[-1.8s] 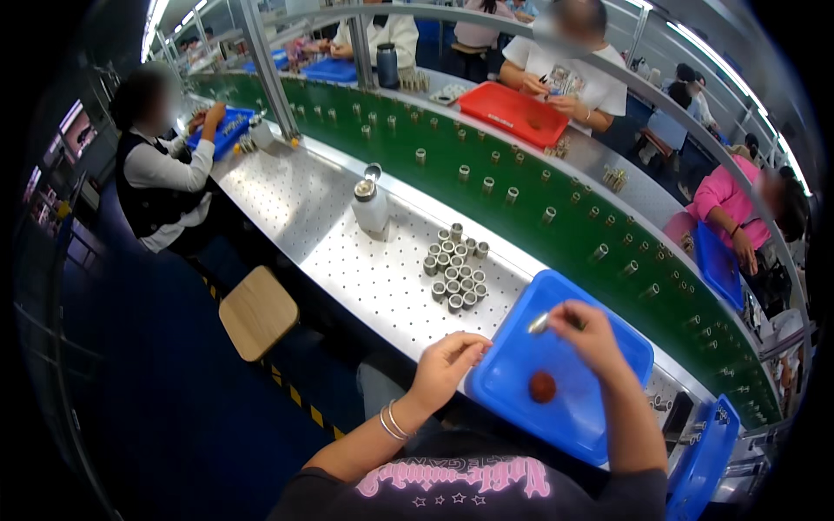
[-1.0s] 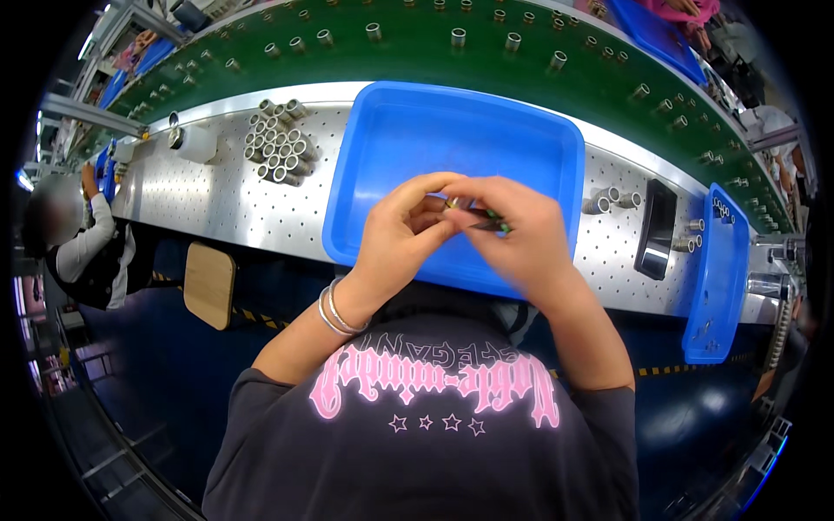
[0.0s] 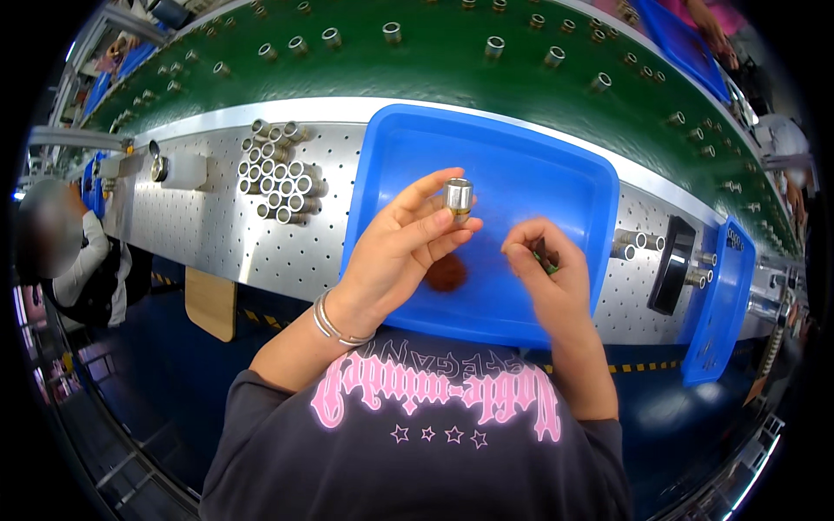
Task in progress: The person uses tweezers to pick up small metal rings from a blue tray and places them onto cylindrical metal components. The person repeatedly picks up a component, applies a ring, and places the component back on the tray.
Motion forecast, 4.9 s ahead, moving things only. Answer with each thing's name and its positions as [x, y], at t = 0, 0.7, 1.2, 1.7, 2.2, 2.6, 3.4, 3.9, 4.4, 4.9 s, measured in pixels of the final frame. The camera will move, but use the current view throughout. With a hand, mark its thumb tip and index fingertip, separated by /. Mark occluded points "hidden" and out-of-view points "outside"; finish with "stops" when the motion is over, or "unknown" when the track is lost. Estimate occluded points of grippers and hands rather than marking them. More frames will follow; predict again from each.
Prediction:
green-handled snips with black blades: [543, 258] [538, 211] [537, 229] [532, 190] [626, 193] [619, 203] [538, 224] [500, 234] [505, 238] [476, 239]
silver metal cylinder with yellow band: [459, 198] [465, 216] [461, 218] [476, 241] [464, 222] [460, 219] [448, 210] stops
left hand: [446, 209]/[453, 171] [450, 225]/[460, 184] [455, 241]/[456, 191] [467, 264]/[472, 209] [459, 245]/[462, 197] [450, 235]/[456, 193] [443, 226]/[444, 185] [442, 227]/[443, 184] [448, 231]/[447, 185] [447, 235]/[442, 188]
right hand: [507, 249]/[507, 251] [486, 211]/[486, 203] [498, 212]/[511, 211] [496, 175]/[510, 177] [592, 168]/[583, 168] [580, 181]/[573, 179] [521, 184]/[516, 162] [479, 236]/[480, 219] [482, 235]/[485, 223] [492, 246]/[486, 232]

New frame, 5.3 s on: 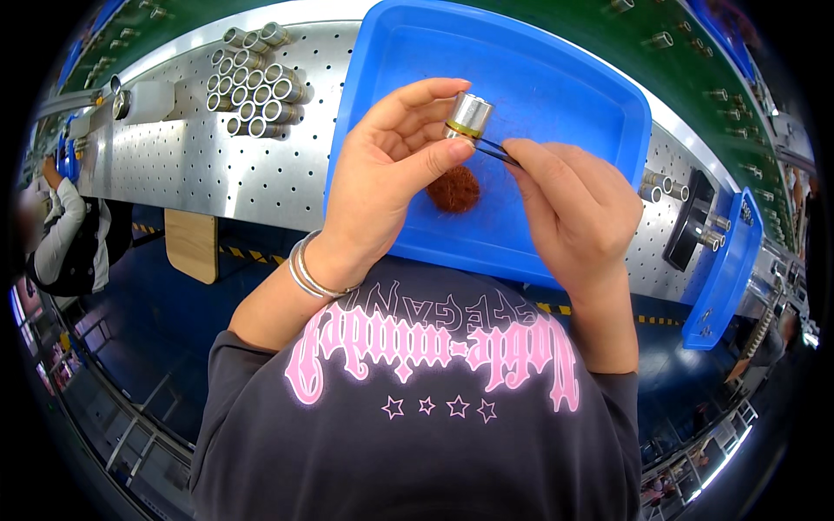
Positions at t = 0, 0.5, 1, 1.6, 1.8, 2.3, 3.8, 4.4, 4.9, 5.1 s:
green-handled snips with black blades: [500, 152] [495, 158] [504, 155] [549, 163] [527, 156] [545, 165] [583, 139] [533, 161] [545, 164] [545, 156]
silver metal cylinder with yellow band: [469, 117] [469, 121] [471, 118] [469, 117] [468, 122] [475, 125] [476, 116] [472, 122] [475, 128] [489, 154]
left hand: [469, 146]/[462, 85] [471, 156]/[461, 90] [475, 152]/[464, 86] [459, 128]/[463, 84] [466, 136]/[469, 92] [465, 135]/[474, 96] [474, 141]/[479, 88] [479, 153]/[471, 89] [484, 162]/[478, 96] [490, 179]/[494, 110]
right hand: [526, 169]/[519, 146] [523, 175]/[515, 149] [528, 169]/[523, 149] [506, 159]/[521, 134] [493, 157]/[504, 136] [516, 154]/[524, 134] [537, 147]/[557, 112] [509, 160]/[512, 140] [520, 160]/[522, 141] [511, 153]/[512, 136]

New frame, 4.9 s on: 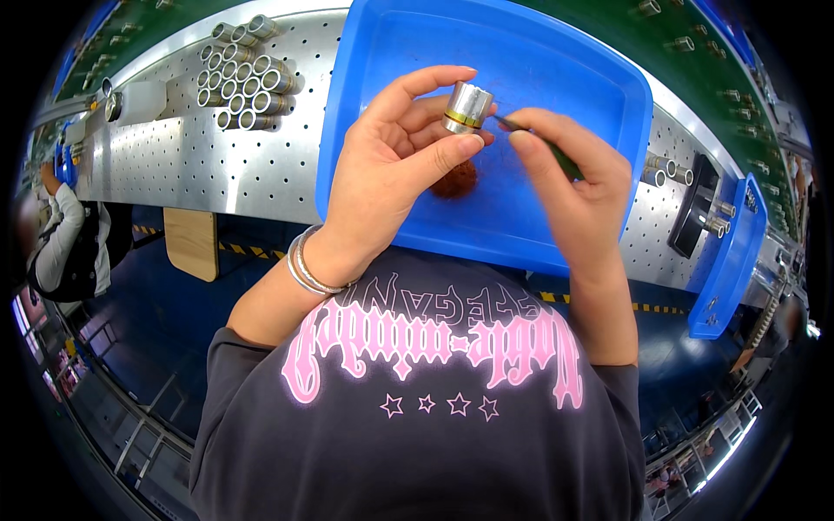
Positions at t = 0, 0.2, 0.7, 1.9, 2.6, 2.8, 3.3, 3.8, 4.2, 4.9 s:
green-handled snips with black blades: [542, 143] [542, 134] [555, 120] [485, 145] [548, 109] [529, 141] [484, 140] [576, 56] outside [315, 61]
silver metal cylinder with yellow band: [467, 108] [482, 134] [483, 128] [447, 109] [481, 129] [450, 106] [449, 111] [504, 60] outside outside
left hand: [477, 142]/[469, 75] [485, 161]/[486, 89] [471, 152]/[479, 94] [459, 145]/[446, 75] [477, 163]/[472, 91] [466, 143]/[451, 73] [449, 145]/[446, 75] [469, 147]/[466, 72] outside [459, 384]/[478, 342]
right hand: [515, 139]/[516, 120] [506, 133]/[506, 115] [522, 126]/[512, 117] [518, 163]/[508, 133] [524, 121]/[517, 106] [523, 148]/[524, 131] [513, 156]/[508, 136] [537, 50]/[534, 53] outside [313, 70]/[303, 59]

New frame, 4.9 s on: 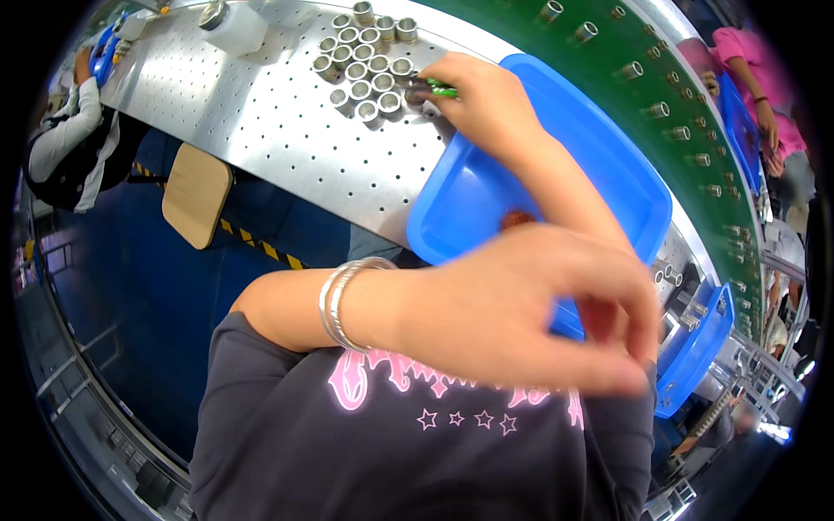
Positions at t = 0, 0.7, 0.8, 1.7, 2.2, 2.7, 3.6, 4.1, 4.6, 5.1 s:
green-handled snips with black blades: [437, 89] [635, 202] [618, 221] [636, 231] [638, 222] [648, 242] [650, 212] [596, 214] [596, 219] [599, 222]
silver metal cylinder with yellow band: [416, 92] [576, 179] [586, 188] [593, 195] [591, 202] [586, 192] [578, 188] [575, 178] [581, 186] [583, 190]
left hand: [614, 371]/[621, 348] [555, 191]/[557, 149] [559, 200]/[562, 152] [567, 200]/[567, 147] [563, 205]/[567, 163] [559, 193]/[565, 156] [557, 197]/[563, 158] [554, 184]/[554, 144] [560, 198]/[557, 150] [560, 197]/[558, 153]
right hand: [432, 95]/[426, 81] [592, 188]/[589, 176] [580, 201]/[582, 186] [597, 227]/[601, 209] [604, 214]/[611, 209] [611, 217]/[620, 218] [616, 196]/[631, 173] [575, 216]/[588, 192] [579, 217]/[585, 202] [580, 217]/[589, 202]

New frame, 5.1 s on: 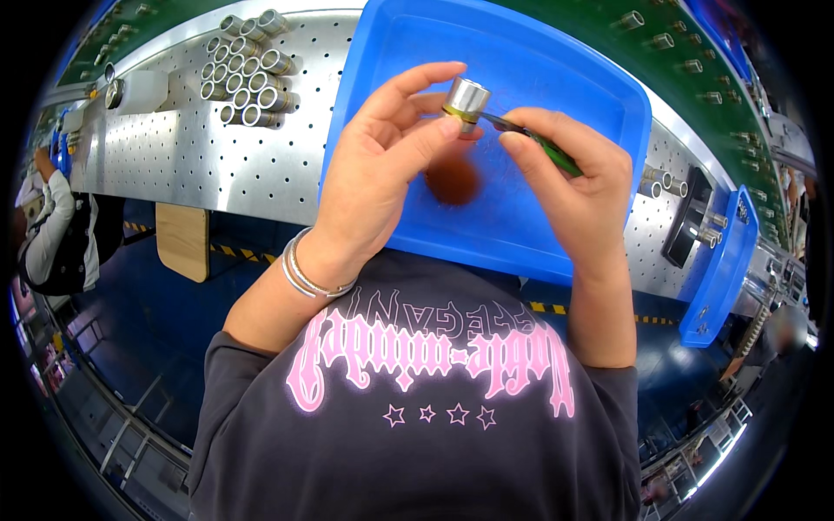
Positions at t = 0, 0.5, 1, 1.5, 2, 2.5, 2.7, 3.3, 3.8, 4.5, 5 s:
green-handled snips with black blades: [536, 141] [524, 127] [545, 126] [550, 131] [563, 151] [578, 136] [580, 109] [533, 147] [535, 148] [612, 12] outside
silver metal cylinder with yellow band: [465, 103] [458, 100] [470, 112] [472, 111] [480, 123] [483, 132] [473, 113] [463, 111] [465, 114] [577, 5] outside
left hand: [460, 123]/[455, 73] [447, 110]/[459, 74] [449, 111]/[465, 80] [476, 136]/[476, 78] [472, 141]/[485, 93] [473, 146]/[489, 99] [467, 134]/[475, 84] [468, 137]/[462, 70] [471, 141]/[464, 73] [373, 104]/[371, 57] [274, 113]/[262, 104]
right hand: [507, 142]/[516, 120] [487, 130]/[501, 117] [508, 123]/[520, 111] [516, 129]/[528, 111] [528, 144]/[537, 124] [532, 125]/[543, 107] [545, 109]/[559, 83] [513, 146]/[513, 125] [513, 146]/[515, 129] [591, 9]/[587, 4] outside

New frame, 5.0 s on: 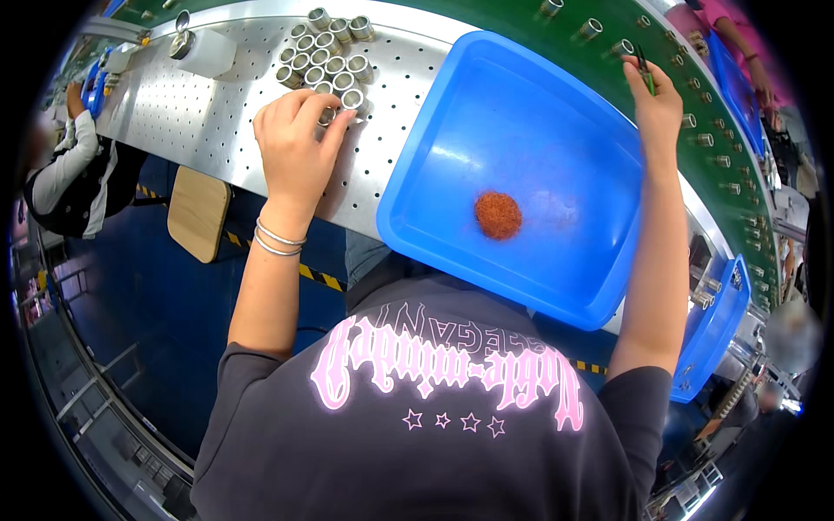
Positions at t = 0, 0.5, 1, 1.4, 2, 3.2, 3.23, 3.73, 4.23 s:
green-handled snips with black blades: [645, 73] [519, 149] [620, 160] [608, 189] [605, 217] [614, 215] [611, 216] [600, 209] [634, 181]
silver metal cylinder with yellow band: [622, 49] [674, 112] stops
silver metal cylinder with yellow band: [327, 115] [389, 132] [557, 161] [552, 180] [541, 185] [543, 161] [544, 162] [555, 174] [563, 196]
left hand: [345, 115]/[337, 103] [408, 150]/[401, 79] [490, 150]/[501, 127] [534, 187]/[536, 133] [528, 208]/[538, 154] [518, 155]/[528, 124] [520, 156]/[530, 125] [543, 184]/[544, 139] [544, 208]/[551, 151]
right hand: [629, 66]/[629, 59] [481, 145]/[467, 116] [582, 159]/[566, 151] [568, 184]/[561, 173] [553, 210]/[556, 183] [567, 201]/[572, 193] [565, 202]/[571, 194] [561, 199]/[573, 180] [601, 169]/[613, 159]

